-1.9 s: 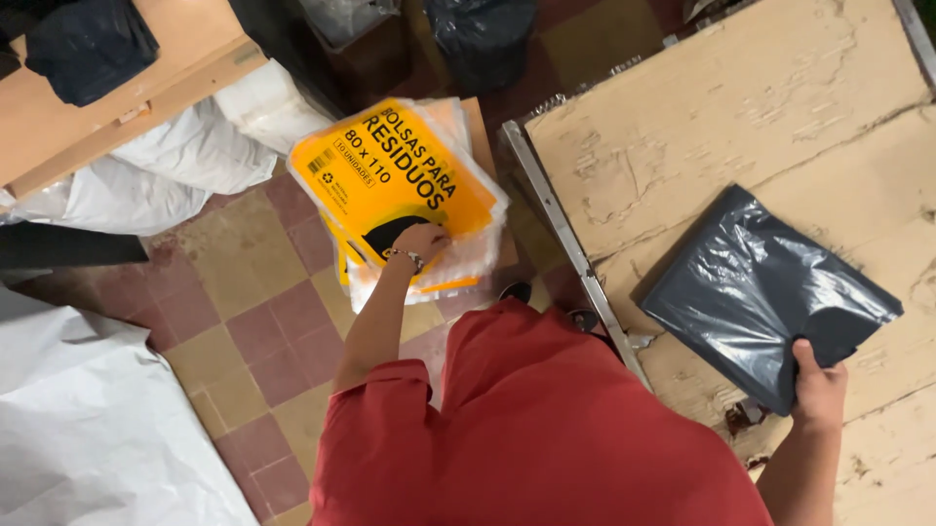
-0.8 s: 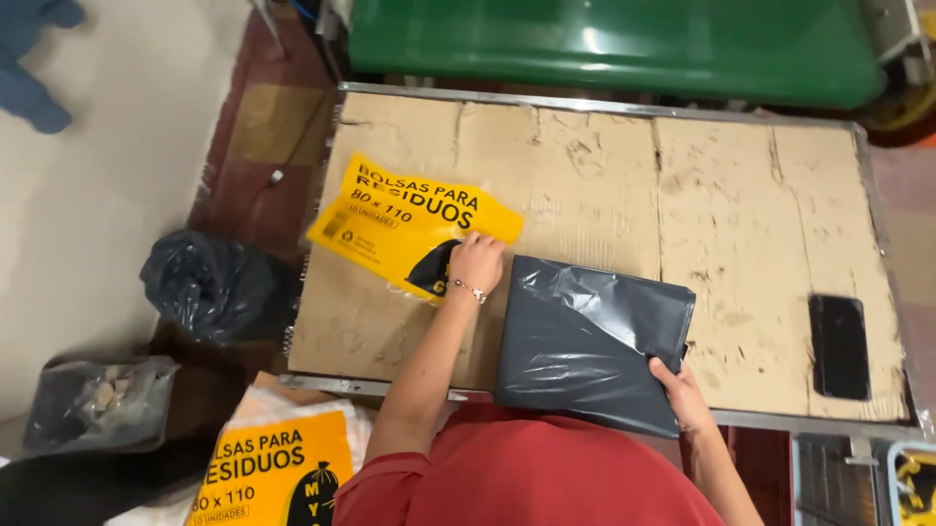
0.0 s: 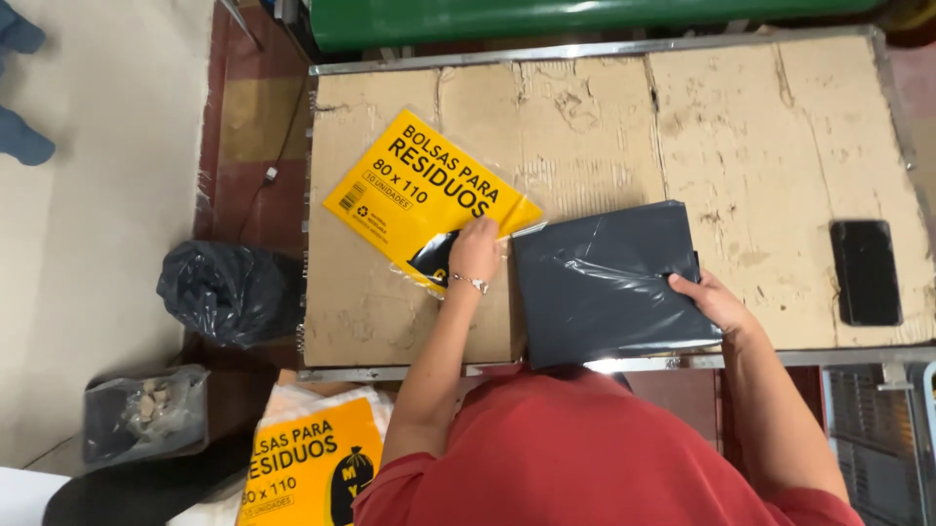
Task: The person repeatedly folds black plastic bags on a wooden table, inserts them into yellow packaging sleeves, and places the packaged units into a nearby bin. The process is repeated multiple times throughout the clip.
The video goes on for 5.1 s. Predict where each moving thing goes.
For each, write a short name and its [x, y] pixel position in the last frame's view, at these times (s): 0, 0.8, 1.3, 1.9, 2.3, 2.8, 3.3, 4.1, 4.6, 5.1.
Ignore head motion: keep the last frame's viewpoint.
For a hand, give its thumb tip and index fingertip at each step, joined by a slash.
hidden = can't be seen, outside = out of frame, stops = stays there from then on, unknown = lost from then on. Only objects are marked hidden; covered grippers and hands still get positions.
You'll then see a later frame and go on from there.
yellow printed packaging sleeve: [427, 202] [402, 214] [414, 196] [453, 226] [560, 242] [645, 273] outside outside hidden hidden
black plastic bag: [614, 285] [557, 258] [508, 296] [518, 321] [567, 315] [741, 374] outside hidden hidden hidden
left hand: [496, 243]/[495, 234] [452, 289]/[437, 267] [404, 289]/[396, 285] [438, 335]/[441, 304] [503, 325]/[517, 316] [695, 349]/[725, 362] [793, 433]/[824, 423] [771, 417]/[786, 409] [701, 412]/[713, 404] [517, 299]/[528, 297]
right hand: [662, 280]/[664, 280] [606, 264]/[608, 259] [560, 281]/[575, 298] [547, 241]/[552, 249] [642, 300]/[638, 312] [643, 341]/[665, 293] outside [882, 416]/[890, 424] [703, 295]/[706, 294] [660, 256]/[679, 229]

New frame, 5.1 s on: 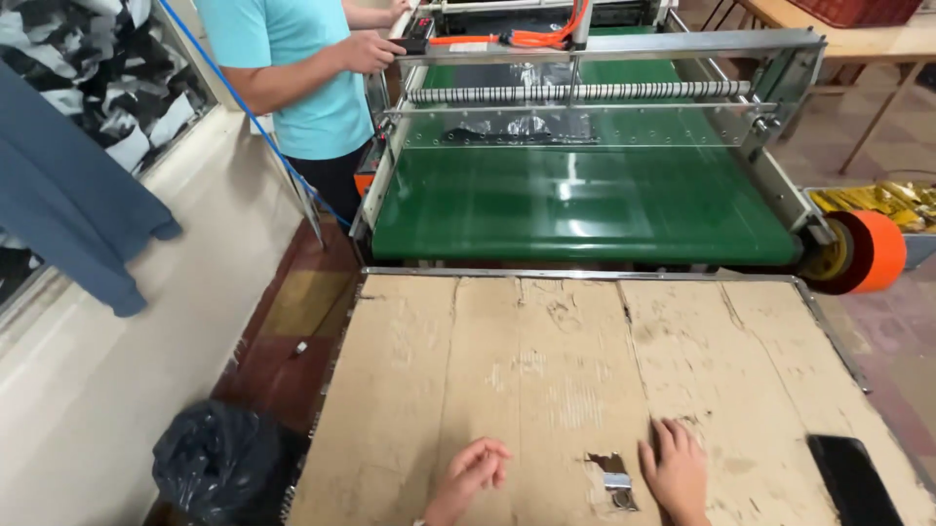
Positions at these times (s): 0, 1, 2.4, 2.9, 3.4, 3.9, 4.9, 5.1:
black plastic bag: [519, 127] [519, 127] [535, 392] [533, 335] [539, 380] [538, 394] [543, 444] [545, 451]
left hand: [499, 456]/[510, 456] [506, 351]/[507, 360] unknown
right hand: [642, 439]/[656, 414] [656, 428]/[668, 405] outside/[721, 525] [679, 391]/[688, 388] [716, 497]/[723, 495] [578, 381]/[576, 356] [649, 332]/[646, 327] [660, 346]/[649, 339]

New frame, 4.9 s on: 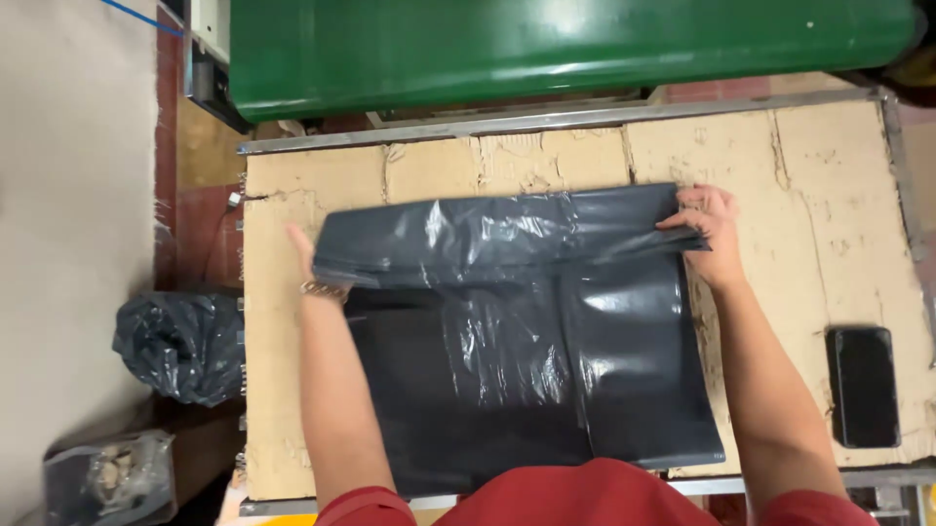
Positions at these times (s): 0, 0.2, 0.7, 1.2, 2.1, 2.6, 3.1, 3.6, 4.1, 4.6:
black plastic bag: [519, 336] [526, 343] [537, 339] [572, 391] [549, 372] [558, 388] [582, 462] [627, 398] [650, 417] [568, 347]
left hand: [295, 220]/[344, 210] [344, 237]/[335, 229] [371, 230]/[371, 219] [377, 441]/[384, 446] [523, 353]/[508, 312] [456, 448]/[451, 415] [533, 403]/[530, 408] [532, 353]/[510, 350] [603, 462]/[599, 454] outside
right hand: [663, 226]/[659, 221] [673, 237]/[659, 231] [658, 183]/[661, 174] [716, 392]/[714, 400] [539, 345]/[551, 300] [559, 395]/[566, 344] [550, 507]/[538, 482] [637, 452]/[636, 442] [680, 379]/[662, 350] [611, 344]/[615, 333]

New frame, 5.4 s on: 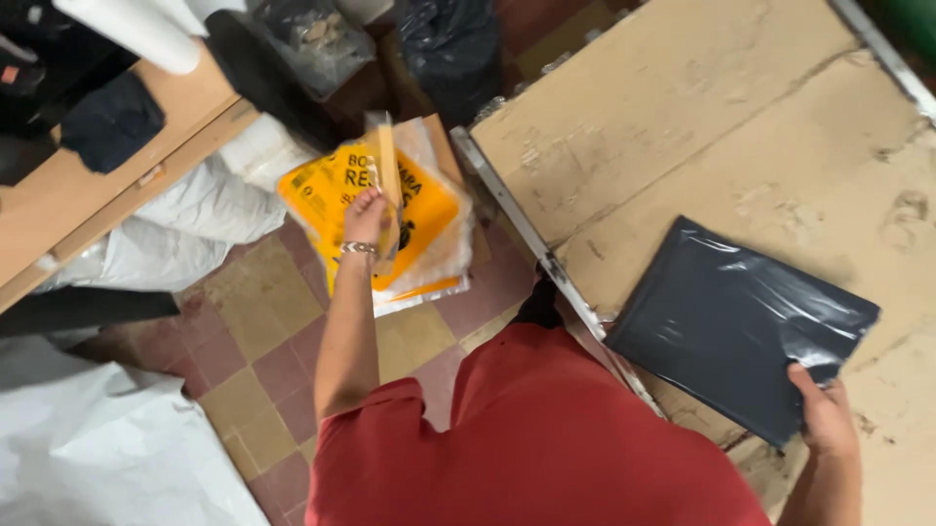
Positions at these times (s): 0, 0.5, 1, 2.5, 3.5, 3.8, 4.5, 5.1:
yellow printed packaging sleeve: [358, 190] [659, 156] [729, 155] [728, 136] [840, 274] [828, 292] outside outside
black plastic bag: [743, 327] [734, 362] [731, 402] [688, 312] hidden hidden outside hidden
left hand: [388, 202]/[384, 208] [728, 224]/[729, 222] [716, 253]/[711, 247] [619, 220]/[648, 189] [704, 294]/[738, 296] [700, 334]/[720, 345] [723, 348]/[720, 343] [728, 371]/[726, 368]
right hand: [792, 362]/[791, 356] [789, 409]/[797, 404] [786, 465]/[789, 459] [786, 264]/[796, 261] [875, 409]/[857, 404] [746, 376]/[693, 347] outside outside

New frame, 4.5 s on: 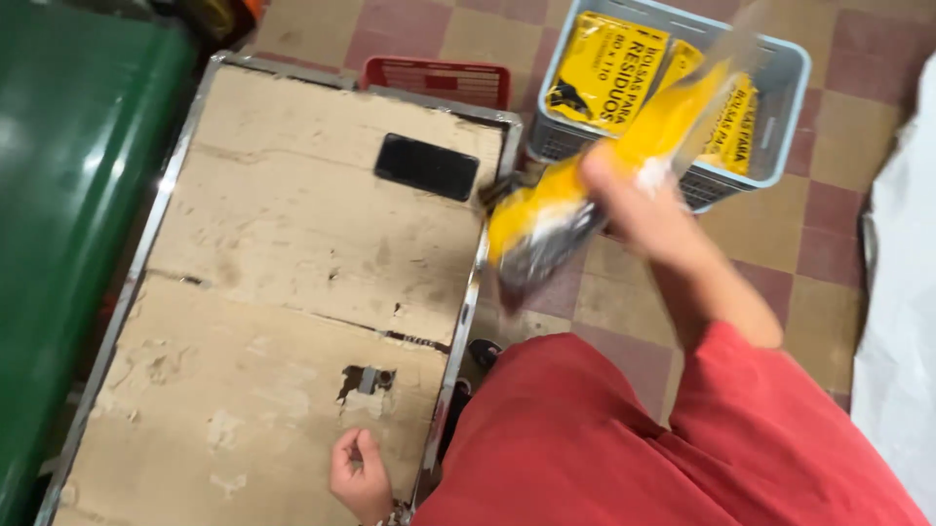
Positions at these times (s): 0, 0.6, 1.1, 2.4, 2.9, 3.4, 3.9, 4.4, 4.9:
yellow printed packaging sleeve: [600, 183] [523, 121] stops
left hand: [362, 434]/[361, 433] [377, 404]/[377, 401] [318, 460]/[318, 458] [312, 451]/[328, 468] [313, 453]/[329, 470] [310, 455]/[325, 468] [223, 425]/[226, 426] [84, 441]/[119, 411] [60, 493]/[102, 456]
right hand: [586, 164]/[579, 185] [544, 215]/[565, 243] [355, 303]/[374, 298] [308, 332]/[292, 312] [309, 333]/[292, 311] [308, 332]/[292, 312] [316, 330]/[298, 311] stops

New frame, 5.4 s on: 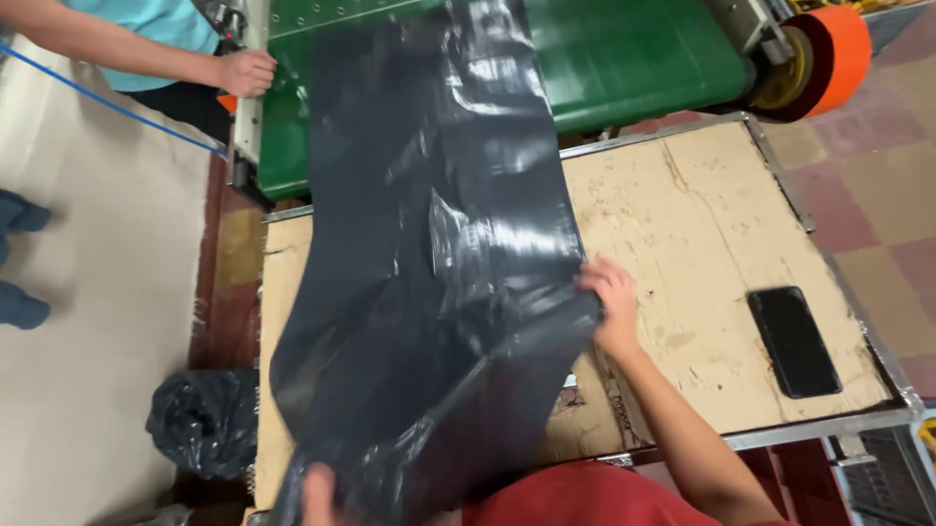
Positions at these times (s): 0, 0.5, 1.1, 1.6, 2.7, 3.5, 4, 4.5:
black plastic bag: [431, 263] [432, 340] [456, 258] [453, 257] [435, 220] [484, 244] [475, 245] [480, 300]
left hand: [361, 455]/[332, 439] [261, 270]/[264, 262] [362, 414]/[359, 431] [370, 422]/[365, 406] [403, 273]/[387, 243] [374, 261]/[377, 249] [361, 380]/[365, 380] [515, 374]/[504, 338]
right hand: [576, 308]/[585, 286] [680, 334]/[673, 322] [634, 333]/[638, 339] [636, 346]/[648, 339] [590, 222]/[581, 208] [566, 214]/[568, 198] [647, 318]/[643, 325] [495, 380]/[496, 326]

